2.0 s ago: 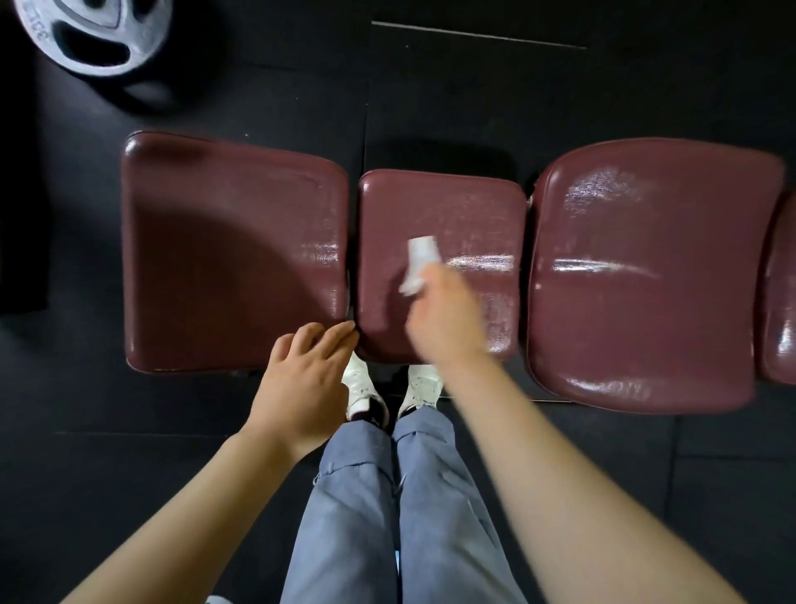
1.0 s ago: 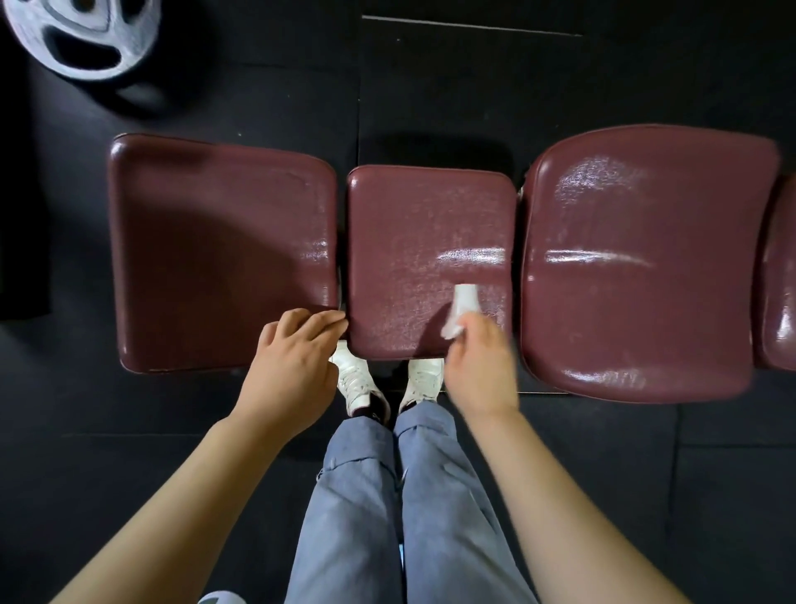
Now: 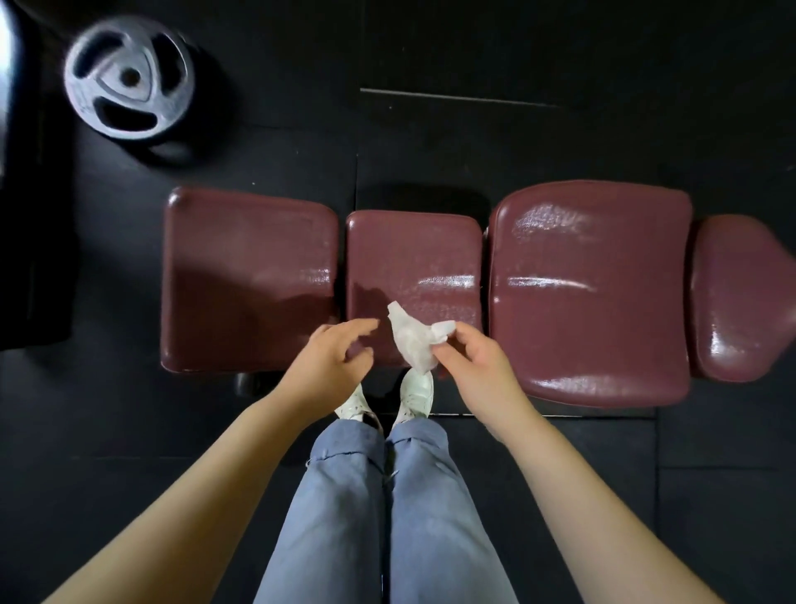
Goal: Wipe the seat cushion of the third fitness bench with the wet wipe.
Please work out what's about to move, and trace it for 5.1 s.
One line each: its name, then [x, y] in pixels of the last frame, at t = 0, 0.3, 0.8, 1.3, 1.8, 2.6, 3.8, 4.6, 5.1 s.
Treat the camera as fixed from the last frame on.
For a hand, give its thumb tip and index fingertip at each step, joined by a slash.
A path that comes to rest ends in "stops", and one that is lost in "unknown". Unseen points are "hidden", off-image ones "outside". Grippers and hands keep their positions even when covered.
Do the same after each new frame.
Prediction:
white wet wipe: [417, 338] [427, 325] [518, 298] [652, 326] [729, 314] [728, 350] [653, 203] [688, 230] [561, 213]
left hand: [366, 346]/[379, 322] [403, 309]/[418, 305] [444, 264]/[463, 271] [638, 309]/[637, 309] [753, 360]/[750, 342] [685, 332]/[710, 339] [519, 249]/[531, 248] [512, 258]/[506, 241] [501, 293]/[493, 270]
right hand: [435, 342]/[422, 334] [449, 331]/[435, 315] [556, 309]/[563, 322] [666, 323]/[671, 337] [726, 322]/[712, 305] [754, 334]/[744, 312] [664, 208]/[662, 192] [702, 234]/[700, 234] [579, 229]/[567, 230]

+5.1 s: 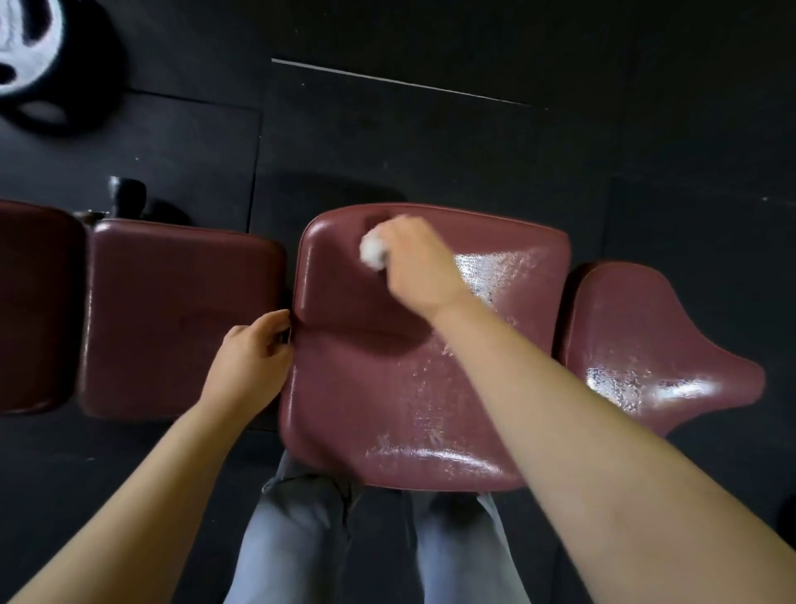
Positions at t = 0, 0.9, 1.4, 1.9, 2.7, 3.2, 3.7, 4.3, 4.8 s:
white wet wipe: [374, 248] [536, 294] [452, 297] [302, 348] [476, 354] [297, 393] [370, 393] [425, 392] [530, 450]
left hand: [280, 345]/[290, 310] [283, 366]/[294, 333] [274, 364]/[294, 332] [251, 370]/[279, 334] [260, 386]/[290, 348] [259, 394]/[284, 356] [278, 434]/[291, 385] [252, 475]/[277, 432] [255, 489]/[273, 438]
right hand: [400, 270]/[378, 271] [542, 306]/[539, 292] [460, 312]/[455, 307] [323, 365]/[308, 352] [491, 374]/[474, 350] [316, 421]/[306, 410] [381, 421]/[366, 409] [423, 411]/[412, 388] [542, 476]/[542, 452]

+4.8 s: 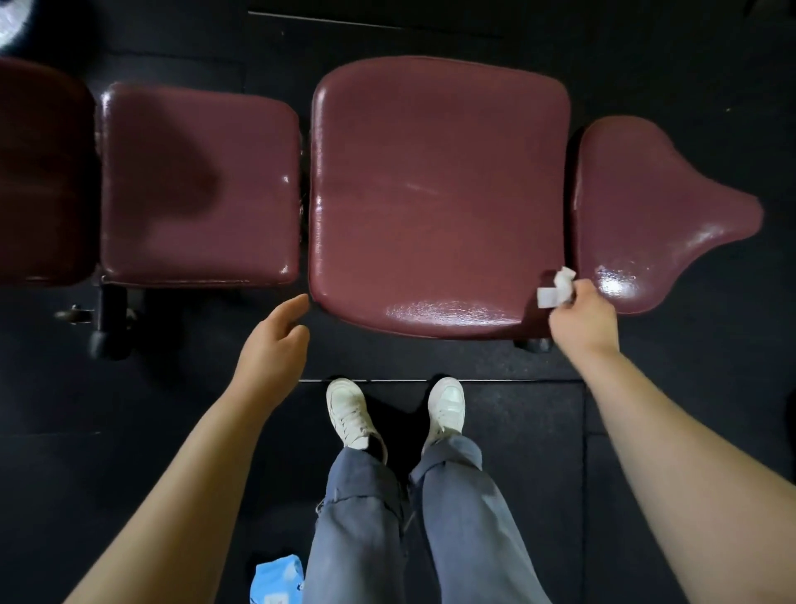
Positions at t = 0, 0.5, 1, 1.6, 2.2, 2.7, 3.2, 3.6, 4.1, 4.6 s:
white wet wipe: [557, 289] [389, 289] [361, 311] [537, 325] [339, 295] [316, 267] [308, 281] [360, 69] [370, 68] [389, 269]
left hand: [296, 332]/[307, 292] [306, 332]/[310, 292] [315, 330]/[315, 290] [313, 329]/[312, 289] [293, 313]/[317, 283] [259, 263]/[284, 233] [269, 261]/[279, 224] [269, 259]/[286, 220] [295, 263]/[309, 226] [313, 249]/[315, 217]
right hand: [573, 307]/[569, 291] [402, 306]/[392, 289] [379, 341]/[364, 317] [554, 340]/[546, 327] [353, 312]/[353, 310] [334, 259]/[326, 261] [349, 282]/[334, 283] [383, 66]/[383, 65] [397, 82]/[374, 85] [424, 259]/[408, 270]

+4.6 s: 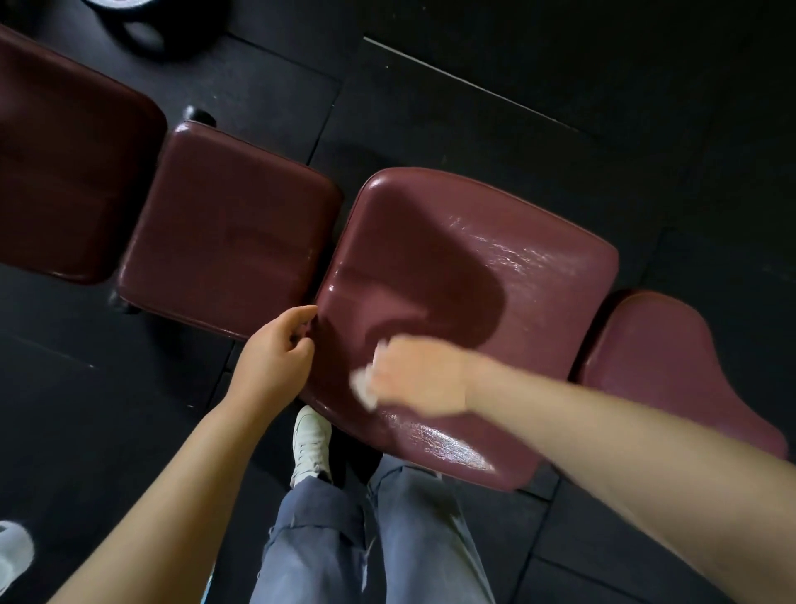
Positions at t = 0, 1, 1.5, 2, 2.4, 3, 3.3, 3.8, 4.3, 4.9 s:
white wet wipe: [366, 380] [479, 240] [484, 246] [434, 425] [474, 312] [528, 258] [468, 432] [509, 390] [622, 238] [588, 318]
left hand: [301, 339]/[318, 303] [324, 335]/[331, 289] [344, 338]/[359, 293] [358, 339]/[378, 296] [387, 343]/[406, 301] [395, 350]/[418, 309] [409, 355]/[437, 315] [416, 355]/[442, 312] stops
right hand: [402, 384]/[384, 387] [485, 267]/[485, 243] [505, 263]/[484, 256] [475, 440]/[455, 436] [497, 331]/[475, 309] [553, 271]/[547, 262] [501, 460]/[481, 447] [518, 410]/[505, 400] [631, 255]/[632, 252] [583, 334]/[578, 334]

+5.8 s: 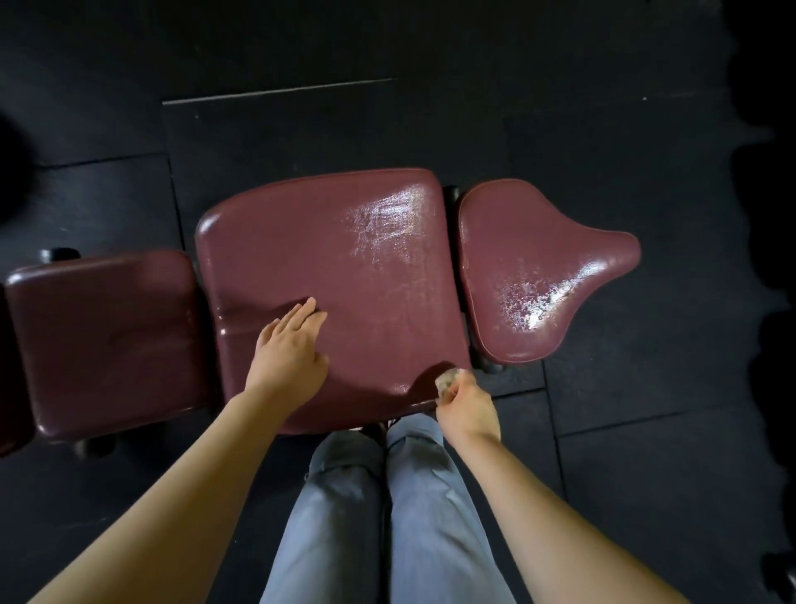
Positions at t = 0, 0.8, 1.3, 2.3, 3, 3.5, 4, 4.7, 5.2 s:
white wet wipe: [446, 384] [470, 324] [573, 324] [601, 312] [530, 195] [520, 190] [486, 191] [501, 210] [539, 213]
left hand: [315, 349]/[323, 304] [447, 311]/[453, 296] [538, 296]/[548, 306] [604, 379]/[604, 343] [456, 291]/[450, 262] [444, 282]/[443, 256] [430, 283]/[432, 260] [450, 291]/[442, 263] [447, 304]/[440, 273]
right hand: [449, 395]/[445, 390] [492, 312]/[478, 313] [582, 350]/[568, 334] [602, 307]/[591, 305] [529, 195]/[536, 200] [527, 192]/[527, 194] [496, 195]/[491, 197] [510, 214]/[509, 212] [550, 216]/[549, 213]

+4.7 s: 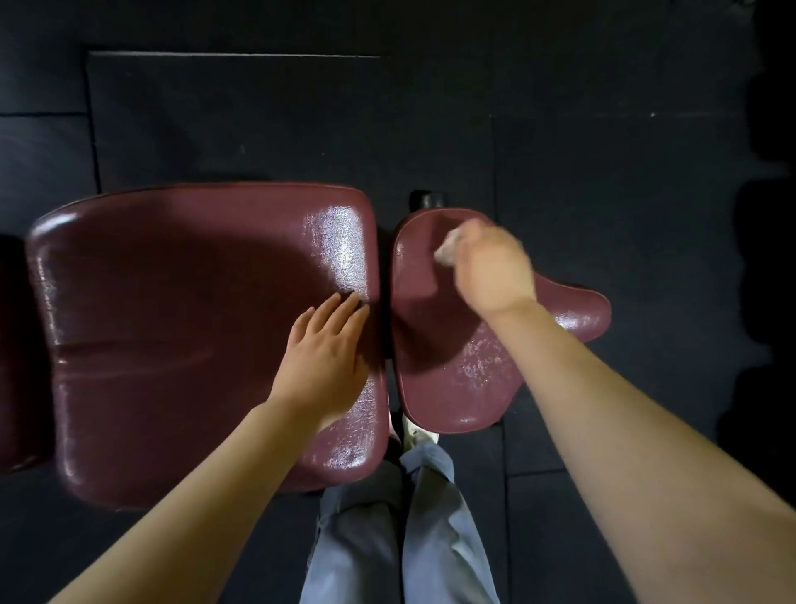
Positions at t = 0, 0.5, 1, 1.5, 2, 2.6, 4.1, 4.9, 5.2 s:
white wet wipe: [448, 248] [493, 257] [507, 289] [408, 305] [472, 334] [491, 337] [448, 431] [405, 341] [423, 299]
left hand: [360, 354]/[363, 309] [354, 371]/[359, 322] [358, 372]/[363, 323] [354, 371]/[357, 325] [373, 369]/[381, 326] [374, 397]/[384, 351] [384, 413]/[390, 367] [366, 413]/[371, 365] [371, 404]/[376, 355]
right hand: [457, 255]/[458, 251] [505, 264]/[506, 258] [526, 310]/[506, 296] [440, 328]/[420, 310] [472, 356]/[467, 347] [496, 365]/[491, 353] [479, 448]/[449, 437] [435, 347]/[425, 353] [436, 296]/[438, 295]

